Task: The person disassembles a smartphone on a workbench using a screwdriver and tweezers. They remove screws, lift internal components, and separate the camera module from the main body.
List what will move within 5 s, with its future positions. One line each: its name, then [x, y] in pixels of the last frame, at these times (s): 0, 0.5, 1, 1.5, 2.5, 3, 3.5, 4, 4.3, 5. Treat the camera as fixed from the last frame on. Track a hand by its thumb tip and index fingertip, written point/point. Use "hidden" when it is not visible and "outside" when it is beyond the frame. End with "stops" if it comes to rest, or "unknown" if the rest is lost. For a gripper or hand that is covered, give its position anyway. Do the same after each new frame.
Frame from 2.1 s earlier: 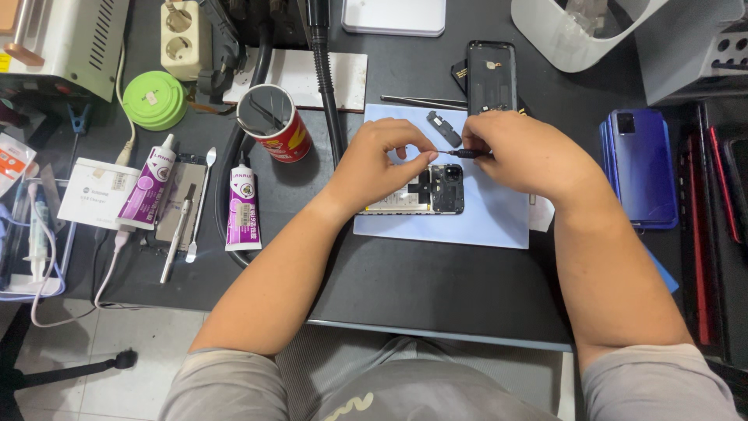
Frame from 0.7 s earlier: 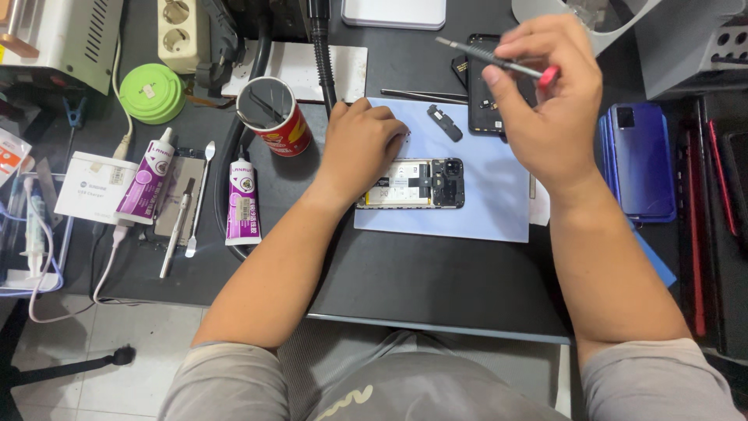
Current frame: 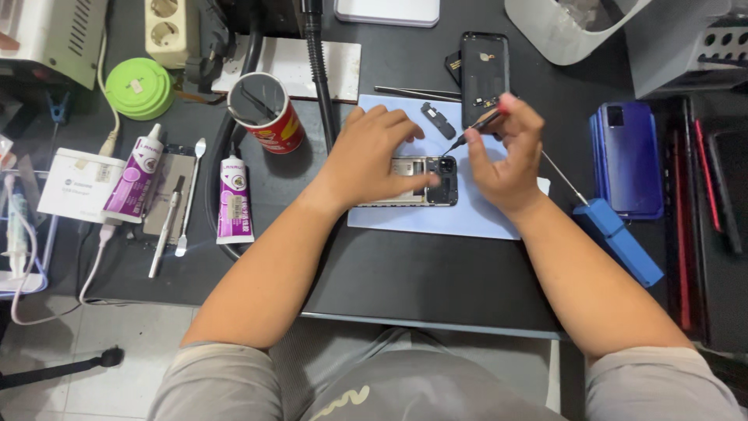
black precision screwdriver with red cap: [478, 126] [466, 132] [479, 134] [468, 139] [473, 137] [477, 135] [472, 129] [490, 116] stops
left hand: [429, 182]/[416, 142] [423, 216]/[422, 160] [421, 214]/[420, 161] [422, 213]/[420, 161] [420, 212]/[418, 161] [422, 211]/[417, 160] [422, 211]/[417, 160] [421, 213]/[417, 160] [437, 188]/[426, 156] [405, 141]/[404, 137]
right hand: [471, 132]/[509, 97] [454, 138]/[484, 109] [471, 133]/[499, 106] [462, 145]/[477, 120] [477, 134]/[490, 110] [486, 131]/[493, 112] [466, 136]/[486, 102] [486, 108]/[520, 70] [483, 110]/[514, 76] [484, 111]/[527, 75]

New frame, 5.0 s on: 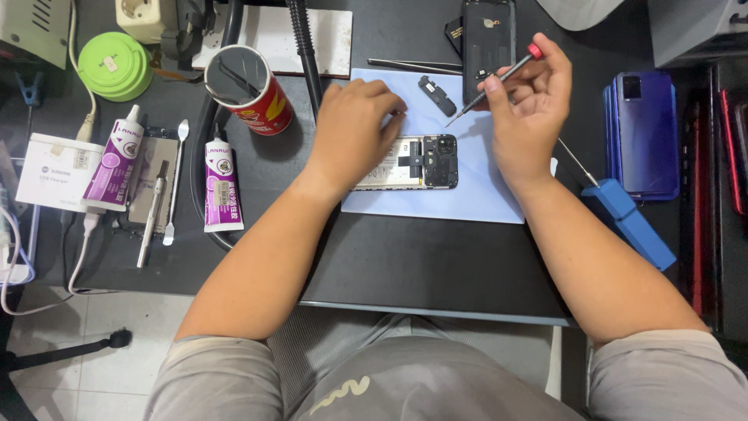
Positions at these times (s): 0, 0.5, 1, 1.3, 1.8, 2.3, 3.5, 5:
black precision screwdriver with red cap: [494, 85] [487, 91] [470, 116] [467, 127] [462, 133] [480, 121] [462, 122] [465, 122]
left hand: [402, 118]/[401, 114] [388, 114]/[392, 109] [420, 151]/[420, 122] [423, 194]/[424, 137] [424, 193]/[423, 138] [420, 188]/[415, 138] [418, 182]/[405, 132] [419, 182]/[405, 133]
right hand: [488, 83]/[535, 41] [477, 95]/[526, 57] [451, 123]/[489, 89] [444, 131]/[481, 102] [440, 140]/[478, 109] [460, 118]/[507, 91] [455, 134]/[473, 101] [469, 126]/[480, 99]

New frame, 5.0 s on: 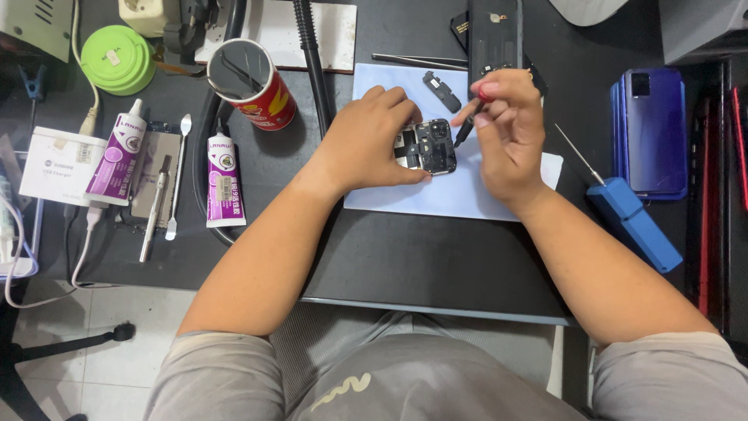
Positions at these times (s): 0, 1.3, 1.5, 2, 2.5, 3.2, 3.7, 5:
black precision screwdriver with red cap: [470, 118] [488, 101] [486, 97] [469, 111] [474, 104] [483, 98] [487, 96] [489, 94]
left hand: [423, 178]/[410, 129] [422, 180]/[413, 126] [422, 184]/[426, 126] [422, 184]/[422, 128] [436, 170]/[429, 143] [439, 149]/[430, 146] [437, 147]/[433, 145] [427, 135]/[418, 118]
right hand: [475, 122]/[486, 94] [479, 108]/[517, 67] [477, 100]/[510, 57] [468, 97]/[489, 57] [476, 89]/[501, 55] [486, 86]/[523, 57] [490, 81]/[526, 53] [495, 80]/[537, 56]

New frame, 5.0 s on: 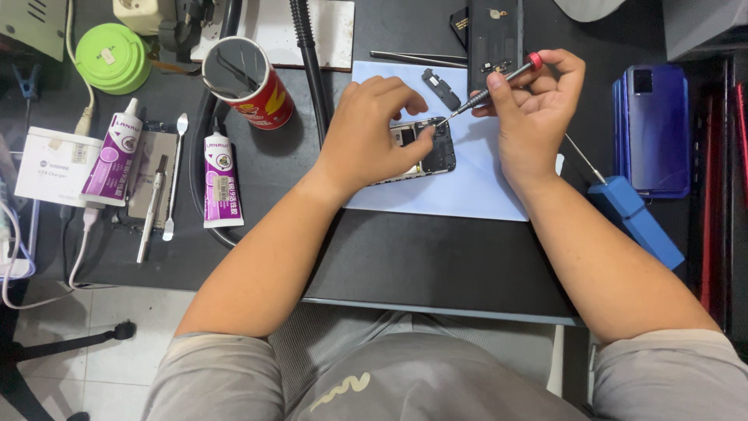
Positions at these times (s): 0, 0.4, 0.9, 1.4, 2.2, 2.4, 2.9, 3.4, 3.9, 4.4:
black precision screwdriver with red cap: [490, 91] [487, 91] [487, 92] [488, 92] [490, 94] [492, 94] [476, 114] [459, 140] [445, 150] [438, 139]
left hand: [427, 133]/[417, 116] [435, 132]/[426, 131] [435, 129]/[423, 127] [432, 133]/[424, 128] [436, 131]/[428, 132] [436, 131]/[427, 131] [425, 182]/[423, 118] [414, 178]/[429, 126] stops
right hand: [495, 77]/[538, 53] [492, 79]/[537, 55] [486, 86]/[535, 67] [488, 84]/[540, 65] [486, 86]/[537, 67] [486, 86]/[539, 69] [463, 114]/[516, 88] [441, 148]/[486, 120] [430, 155]/[464, 134] [441, 149]/[456, 116]

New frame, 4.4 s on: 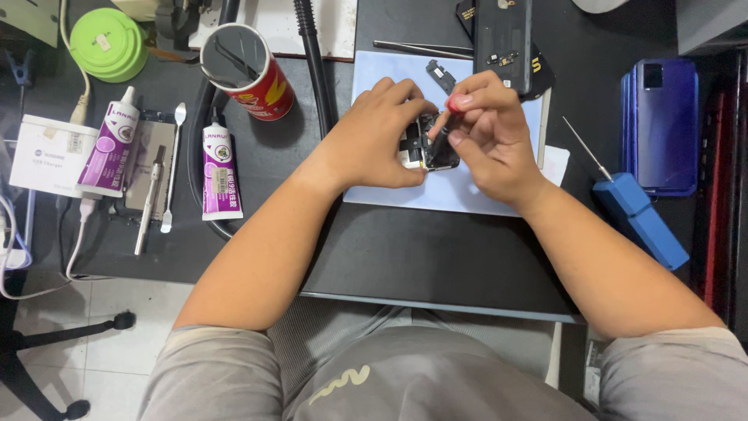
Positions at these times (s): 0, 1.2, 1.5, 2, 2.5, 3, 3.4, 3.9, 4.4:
black precision screwdriver with red cap: [442, 132] [445, 124] [449, 127] [446, 124] [484, 96] [498, 79] [487, 86] [485, 89] [491, 88]
left hand: [418, 172]/[430, 117] [416, 172]/[432, 116] [416, 171]/[431, 116] [416, 171]/[433, 117] [436, 154]/[430, 145] [392, 97]/[395, 91] [397, 100]/[398, 94] [428, 114]/[421, 103] [430, 102]/[422, 101]
right hand: [444, 143]/[461, 109] [445, 139]/[463, 98] [440, 147]/[462, 103] [440, 142]/[467, 97] [473, 104]/[526, 66] [489, 87]/[550, 59] [490, 83]/[531, 63] [490, 82]/[526, 69] [496, 82]/[527, 70]

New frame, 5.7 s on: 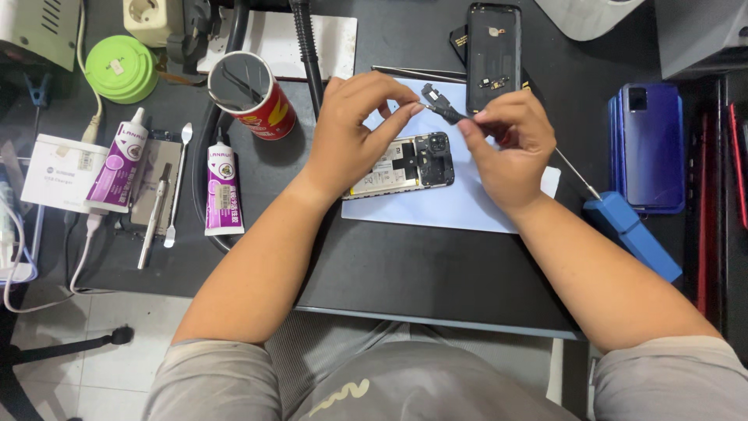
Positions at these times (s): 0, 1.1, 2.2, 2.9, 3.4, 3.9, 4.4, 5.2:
black precision screwdriver with red cap: [465, 120] [484, 93] [481, 95] [493, 94] [484, 92] [484, 93] [490, 90] [517, 83]
black motherboard and camera cover plate: [435, 159] [436, 159] [438, 164] [427, 114] [424, 108] [440, 111] [444, 109] [429, 90]
left hand: [420, 112]/[412, 109] [430, 186]/[433, 134] [441, 197]/[455, 159] [405, 94]/[436, 80] [417, 101]/[433, 86] [427, 116]/[424, 97] [425, 114]/[423, 105] [412, 100]/[412, 87]
right hand: [461, 125]/[480, 118] [486, 106]/[501, 96] [484, 107]/[495, 99] [500, 102]/[505, 96] [472, 115]/[469, 113] [453, 122]/[467, 116] [459, 117]/[471, 108] [506, 99]/[513, 88]

